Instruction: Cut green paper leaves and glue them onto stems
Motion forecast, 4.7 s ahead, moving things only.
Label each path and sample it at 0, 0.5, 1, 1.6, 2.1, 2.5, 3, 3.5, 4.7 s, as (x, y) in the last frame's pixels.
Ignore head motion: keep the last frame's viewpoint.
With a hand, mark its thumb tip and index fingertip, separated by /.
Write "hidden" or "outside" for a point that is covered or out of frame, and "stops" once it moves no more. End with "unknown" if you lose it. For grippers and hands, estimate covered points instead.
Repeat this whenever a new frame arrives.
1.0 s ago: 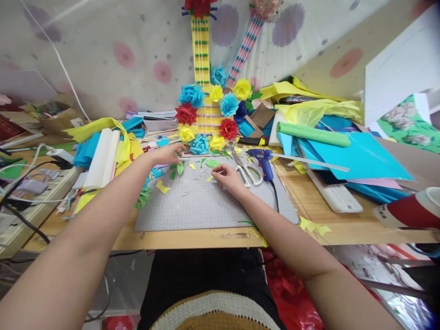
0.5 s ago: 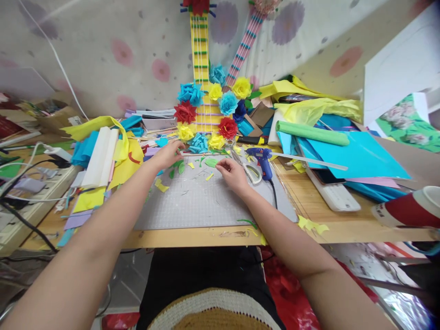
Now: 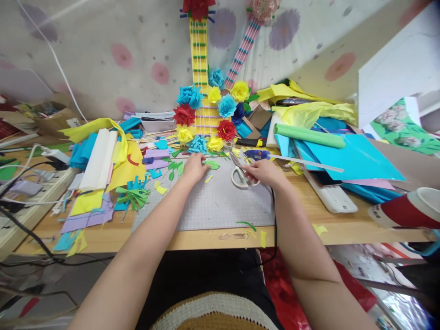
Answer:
blue hot glue gun: (260, 156) (261, 158) (264, 151) (253, 151) (238, 154) (227, 159) (226, 158) (226, 164) (224, 166)
left hand: (208, 165)/(206, 161) (214, 170)/(209, 165) (216, 169)/(211, 164) (206, 164)/(208, 166) (202, 164)/(197, 160) (196, 168)/(192, 168) (201, 166)/(197, 168) (200, 167)/(199, 169) (201, 167)/(201, 170)
right hand: (242, 165)/(248, 177) (252, 166)/(261, 166) (254, 156)/(258, 159) (245, 156)/(248, 159) (233, 160)/(234, 162) (221, 166)/(224, 169) (221, 166)/(224, 169) (221, 170)/(224, 172) (218, 172)/(221, 170)

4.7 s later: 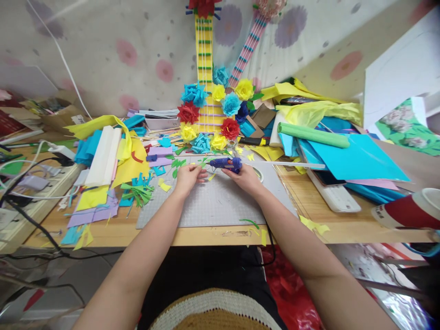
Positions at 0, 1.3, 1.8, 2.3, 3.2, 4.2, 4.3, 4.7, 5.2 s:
blue hot glue gun: (228, 164) (262, 153) stops
green paper leaf: (216, 162) (216, 162) (216, 162) (212, 166) (205, 173) stops
left hand: (204, 165)/(204, 168) (190, 160)/(189, 161) (191, 161)/(192, 162) (192, 162)/(193, 162) (205, 172)/(203, 173) stops
right hand: (222, 170)/(224, 168) (255, 162)/(270, 160) (219, 173)/(216, 172) (219, 174)/(216, 172) (222, 173)/(218, 174) stops

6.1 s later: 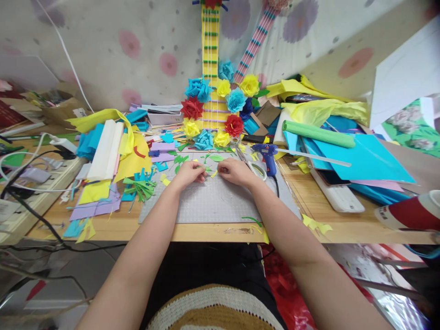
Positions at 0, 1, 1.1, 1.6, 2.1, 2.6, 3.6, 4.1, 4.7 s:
green paper leaf: (208, 171) (207, 170) (207, 169) (205, 155) (203, 156) (205, 161) (179, 153) (187, 160) hidden
left hand: (208, 168)/(206, 170) (208, 166)/(206, 170) (207, 162)/(205, 168) (211, 167)/(207, 163) (211, 164)/(208, 166) (211, 166)/(207, 167) (182, 167)/(178, 167) (188, 173)/(187, 174) (189, 171)/(187, 174)
right hand: (222, 172)/(219, 174) (220, 173)/(218, 174) (220, 172)/(218, 173) (213, 169)/(213, 170) (208, 168)/(210, 170) (263, 172)/(276, 178) (259, 160)/(267, 162) (258, 162)/(268, 163) (262, 165)/(276, 167)

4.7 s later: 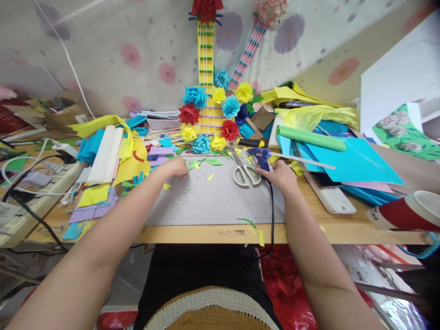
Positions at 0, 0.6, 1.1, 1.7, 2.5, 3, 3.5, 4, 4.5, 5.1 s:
blue hot glue gun: (262, 156) (261, 156) (261, 156) (261, 156) (261, 156) (261, 156) (261, 156) (254, 150) (223, 165) (221, 168)
left hand: (186, 174)/(184, 178) (186, 170)/(184, 170) (188, 171)/(185, 174) (192, 164)/(188, 167) (196, 157)/(204, 165) (202, 170)/(200, 167) (201, 169)/(200, 164) (201, 169)/(200, 169) stops
right hand: (257, 169)/(270, 170) (230, 169)/(230, 168) (217, 163)/(218, 167) (217, 162)/(217, 164) (215, 160)/(212, 160) (232, 165)/(231, 166) (255, 165)/(264, 163) (245, 156)/(246, 158) (218, 170)/(220, 168) (217, 173)/(218, 171)

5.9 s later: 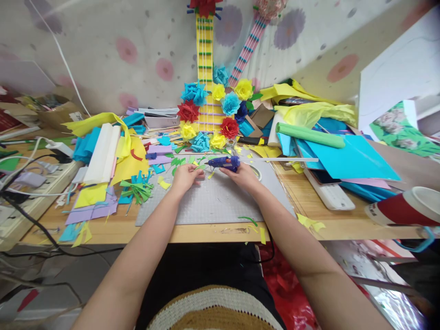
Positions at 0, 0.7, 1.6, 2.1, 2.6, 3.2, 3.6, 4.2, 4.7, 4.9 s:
blue hot glue gun: (226, 163) (263, 154) stops
green paper leaf: (213, 160) (213, 160) hidden hidden (209, 163) (202, 173) (201, 173) (199, 173) stops
left hand: (204, 170)/(200, 170) (194, 163)/(193, 166) (189, 167)/(189, 169) (190, 168)/(191, 170) (196, 171)/(195, 175) (198, 173)/(196, 178) (199, 174)/(198, 177) (199, 164)/(198, 173) (198, 158)/(202, 170) (199, 159)/(202, 169)
right hand: (221, 168)/(223, 166) (253, 159)/(264, 158) (208, 169)/(206, 168) (213, 174)/(211, 171) (217, 168)/(213, 168) (216, 173)/(212, 174) stops

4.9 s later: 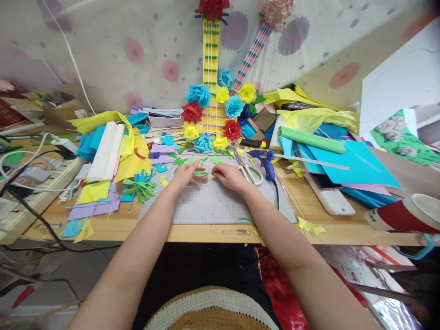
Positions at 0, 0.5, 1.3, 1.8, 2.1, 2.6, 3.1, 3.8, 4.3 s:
yellow paper scrap: (164, 182) (164, 182) (164, 182) (164, 182) (164, 182) (152, 200) stops
green paper leaf: (199, 173) (200, 169) (186, 164) stops
left hand: (202, 159)/(204, 170) (201, 159)/(203, 166) (150, 185)/(155, 175) (135, 184)/(143, 188) (147, 177)/(149, 180) (156, 191)/(149, 193) (184, 161)/(182, 161) (165, 160)/(167, 156) (156, 154)/(160, 150)
right hand: (216, 174)/(212, 175) (217, 174)/(213, 174) (217, 170)/(216, 170) (218, 170)/(216, 170) (219, 169)/(219, 165) (216, 172)/(216, 169) (213, 174)/(212, 171) (205, 167)/(205, 164) (206, 170)/(205, 165)

